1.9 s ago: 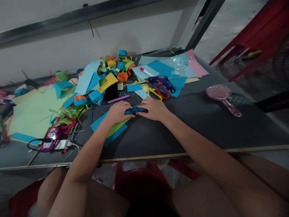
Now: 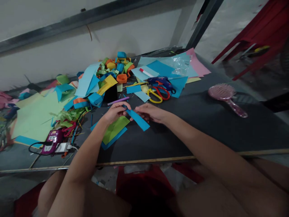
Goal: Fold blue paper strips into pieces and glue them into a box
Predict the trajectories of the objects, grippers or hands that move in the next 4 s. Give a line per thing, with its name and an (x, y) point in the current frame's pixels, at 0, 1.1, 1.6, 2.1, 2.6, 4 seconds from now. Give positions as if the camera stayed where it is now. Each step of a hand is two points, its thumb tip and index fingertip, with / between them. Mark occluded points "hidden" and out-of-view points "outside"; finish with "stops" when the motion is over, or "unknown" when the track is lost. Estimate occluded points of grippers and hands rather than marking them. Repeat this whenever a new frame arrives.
blue paper strip: (137, 118) (133, 116) (135, 116) (136, 116) (137, 111) (139, 103)
left hand: (127, 109)/(128, 110) (135, 106)/(132, 112) (139, 111)/(137, 112) (141, 112)/(139, 115) (141, 114)/(139, 115) (140, 110)/(141, 115)
right hand: (134, 108)/(132, 115) (134, 104)/(133, 104) (134, 105)/(135, 107) (134, 106)/(136, 108) (138, 100)/(140, 102) (139, 96)/(141, 101)

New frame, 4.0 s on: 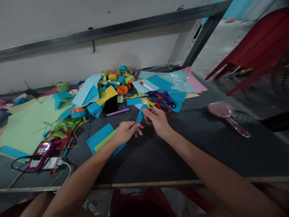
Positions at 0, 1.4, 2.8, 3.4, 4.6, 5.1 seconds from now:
blue paper strip: (140, 116) (142, 114) (142, 112) (145, 114) (143, 112) (141, 109)
left hand: (142, 124)/(143, 129) (140, 123)/(141, 126) (140, 122)/(141, 126) (139, 124)/(140, 128) (141, 124)/(142, 127) (138, 121)/(138, 125)
right hand: (141, 110)/(142, 114) (146, 107)/(147, 112) (145, 107)/(147, 113) (157, 100)/(158, 99) (152, 101)/(152, 106) (136, 120)/(140, 122)

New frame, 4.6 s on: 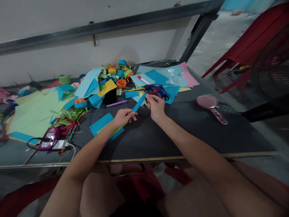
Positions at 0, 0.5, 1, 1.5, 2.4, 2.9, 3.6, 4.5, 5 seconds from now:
blue paper strip: (139, 103) (137, 100) (138, 99) (138, 103) (131, 111) (132, 110) (132, 112) stops
left hand: (136, 113)/(137, 116) (134, 110)/(134, 115) (135, 113)/(134, 118) (134, 109)/(135, 113) (129, 114)/(128, 111) (126, 110)/(128, 109) (131, 115)/(131, 112) (130, 114)/(129, 116) (129, 112)/(128, 113)
right hand: (147, 93)/(147, 98) (132, 108)/(136, 112) (131, 110)/(138, 112) (138, 100)/(140, 105) (134, 112)/(132, 111) (134, 111)/(132, 106) (135, 111)/(134, 113) (137, 114)/(137, 115) (137, 112)/(138, 113)

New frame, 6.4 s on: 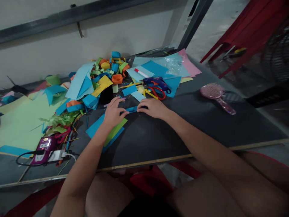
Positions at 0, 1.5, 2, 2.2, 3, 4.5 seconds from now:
left hand: (129, 112)/(126, 114) (123, 112)/(118, 108) (125, 114)/(130, 116) (128, 115)/(128, 117) (116, 114)/(117, 117) (126, 115)/(132, 108)
right hand: (137, 110)/(137, 111) (139, 106)/(144, 102) (137, 111)/(130, 115) (136, 113)/(134, 116) (151, 109)/(145, 113) (136, 113)/(131, 110)

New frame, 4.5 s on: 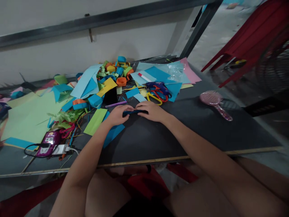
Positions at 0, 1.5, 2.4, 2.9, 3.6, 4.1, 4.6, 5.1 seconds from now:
left hand: (128, 115)/(134, 109) (130, 113)/(127, 115) (125, 113)/(121, 114) (128, 114)/(130, 114) (130, 109)/(128, 111) (126, 109)/(125, 109) (131, 114)/(130, 112) (129, 109)/(129, 110)
right hand: (138, 114)/(133, 111) (136, 109)/(140, 111) (141, 109)/(143, 106) (138, 113)/(133, 113) (139, 108)/(141, 110) (144, 107)/(147, 107) (137, 112)/(135, 112) (138, 107)/(136, 108)

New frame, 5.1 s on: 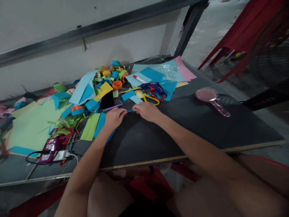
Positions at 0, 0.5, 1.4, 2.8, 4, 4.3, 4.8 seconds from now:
blue paper strip: (130, 111) (128, 112) (129, 114) (129, 113) (123, 109) (125, 109) (129, 113)
left hand: (126, 112)/(126, 113) (123, 109)/(123, 108) (131, 112)/(130, 112) (129, 110)/(127, 109) (131, 112)/(129, 116) (130, 111)/(128, 118) (136, 120)/(134, 123)
right hand: (135, 109)/(133, 111) (131, 115)/(131, 118) (129, 116)/(130, 119) (129, 116)/(130, 119) (130, 115)/(131, 120) (131, 113)/(133, 118) (129, 115)/(128, 116)

